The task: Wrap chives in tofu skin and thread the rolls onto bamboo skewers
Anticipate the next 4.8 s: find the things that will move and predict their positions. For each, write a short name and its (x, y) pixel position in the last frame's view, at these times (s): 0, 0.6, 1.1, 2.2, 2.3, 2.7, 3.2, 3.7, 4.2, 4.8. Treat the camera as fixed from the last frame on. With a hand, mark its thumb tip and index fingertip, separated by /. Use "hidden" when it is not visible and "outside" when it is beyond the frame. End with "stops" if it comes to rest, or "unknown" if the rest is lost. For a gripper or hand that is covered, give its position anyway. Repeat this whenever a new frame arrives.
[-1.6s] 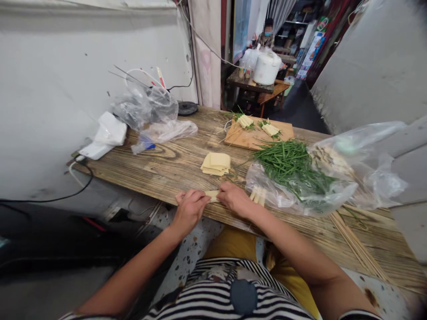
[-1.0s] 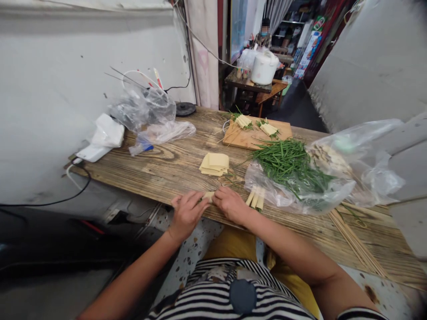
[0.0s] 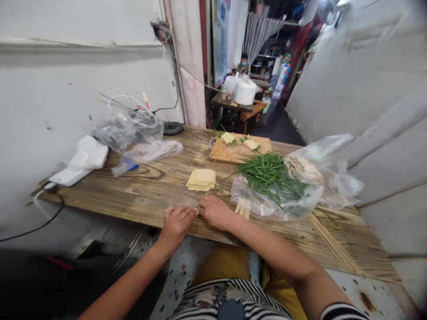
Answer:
single tofu skin chive roll: (196, 211) (200, 208) (204, 206) (208, 203) (208, 203) (208, 202) (208, 203) (207, 205) (209, 205) (226, 204)
skewer of tofu skin rolls: (243, 209) (243, 209) (243, 209) (224, 218) (223, 219) (224, 219) (222, 219) (214, 214) (216, 211) (234, 208)
left hand: (194, 216)/(199, 213) (198, 212)/(200, 210) (200, 213)/(202, 209) (207, 208)/(207, 208) (207, 208)/(206, 207) (206, 206)/(205, 207) (206, 207)/(207, 207) (206, 208)/(209, 208) (206, 211)/(210, 207) (223, 212)/(225, 205)
right hand: (199, 213)/(204, 214) (201, 208)/(202, 210) (282, 239)/(275, 235) (247, 224)/(244, 229) (247, 224)/(243, 228) (246, 225)/(243, 229) (244, 225)/(241, 229) (237, 221)/(233, 225) (237, 214)/(233, 217) (266, 224)/(259, 220)

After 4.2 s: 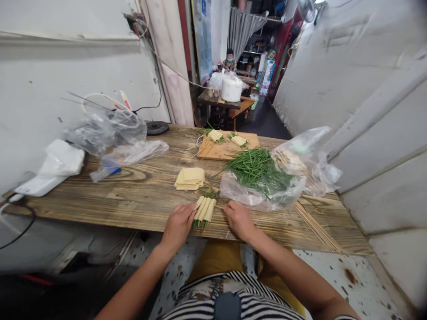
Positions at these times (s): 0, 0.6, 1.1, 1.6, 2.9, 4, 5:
single tofu skin chive roll: (198, 204) (215, 201) (218, 200) (215, 199) stops
skewer of tofu skin rolls: (206, 209) (223, 204) (222, 205) (220, 203) stops
left hand: (195, 210)/(199, 206) (212, 209)/(214, 202) (225, 212)/(217, 201) (223, 211)/(215, 202) (221, 213)/(215, 203) (219, 213)/(218, 207) (218, 212)/(218, 206)
right hand: (227, 211)/(223, 213) (254, 217)/(248, 213) (311, 224)/(310, 228) (319, 218)/(319, 222) (259, 236)/(247, 226) (250, 229)/(239, 222) (242, 225)/(234, 217)

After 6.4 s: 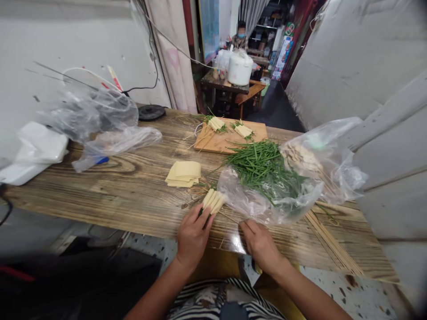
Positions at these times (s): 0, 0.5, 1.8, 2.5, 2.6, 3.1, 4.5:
single tofu skin chive roll: (207, 197) (207, 198) (184, 166) hidden hidden hidden hidden
skewer of tofu skin rolls: (213, 201) (214, 201) (206, 167) (244, 128) stops
bamboo skewer: (234, 220) (227, 215) (233, 199) hidden hidden hidden hidden
tofu skin sheet: hidden hidden hidden hidden (184, 169) (182, 168) (200, 172)
left hand: (212, 216)/(211, 209) (211, 216)/(210, 208) (165, 209)/(167, 199) (170, 209)/(172, 200) (170, 209)/(172, 200) (170, 211)/(175, 201) (178, 205)/(173, 192)
right hand: (246, 231)/(238, 227) (235, 224)/(228, 222) (249, 214)/(251, 219) (213, 154)/(215, 153) (196, 170)/(195, 166) (190, 168)/(190, 173) (200, 166)/(199, 167)

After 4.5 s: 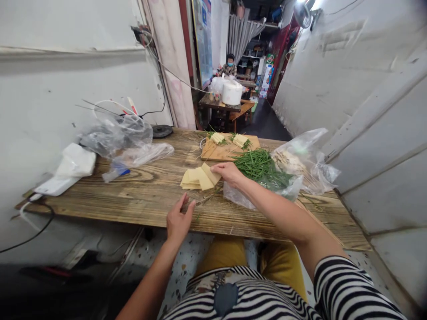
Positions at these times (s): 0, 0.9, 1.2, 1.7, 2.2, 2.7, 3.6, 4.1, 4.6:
tofu skin sheet: (211, 174) (211, 208) (215, 208) (215, 208) (216, 207) (217, 205) (220, 206) (229, 210) (229, 210)
left hand: (194, 202)/(188, 194) (187, 176)/(187, 174) (207, 217)/(211, 211) (218, 228)/(221, 223) (214, 223)/(219, 217) (215, 223)/(219, 214) (213, 221)/(218, 214) (255, 168)/(258, 164) (265, 160)/(259, 163)
right hand: (210, 169)/(209, 171) (217, 225)/(211, 220) (218, 225)/(213, 218) (221, 214)/(219, 211) unknown

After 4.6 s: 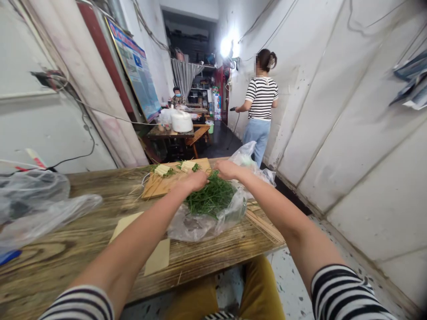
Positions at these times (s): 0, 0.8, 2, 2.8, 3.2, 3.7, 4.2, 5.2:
small bunch of chives: hidden hidden (217, 174) (215, 179) (215, 178) (213, 174) (210, 171) (152, 248)
left hand: (208, 181)/(205, 184) (205, 177)/(205, 180) (216, 169)/(215, 177) (219, 184)/(209, 188) (217, 185)/(209, 189) (211, 175)/(212, 179) (214, 171)/(215, 176) (148, 252)/(155, 246)
right hand: (217, 178)/(215, 174) (208, 177)/(209, 175) (219, 175)/(215, 170) (219, 185)/(219, 178) (218, 186)/(221, 186) (217, 178)/(217, 184) (210, 179)/(209, 180) (160, 251)/(158, 251)

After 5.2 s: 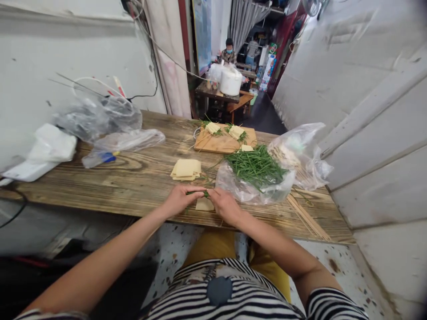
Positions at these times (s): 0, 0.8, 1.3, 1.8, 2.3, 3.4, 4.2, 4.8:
tofu skin sheet: (205, 204) (206, 194) (206, 193) (205, 194) (205, 197) stops
small bunch of chives: (204, 193) (206, 201) (205, 200) (205, 199) (205, 203) hidden hidden hidden
left hand: (203, 195)/(206, 193) (204, 202)/(207, 202) (199, 205)/(207, 202) (201, 202)/(208, 203) (202, 204)/(205, 206) stops
right hand: (209, 198)/(206, 197) (211, 206)/(208, 203) (208, 209)/(209, 208) (208, 205)/(210, 207) (206, 207)/(205, 207) (207, 206)/(204, 203) (208, 207)/(204, 208) (208, 205)/(206, 207)

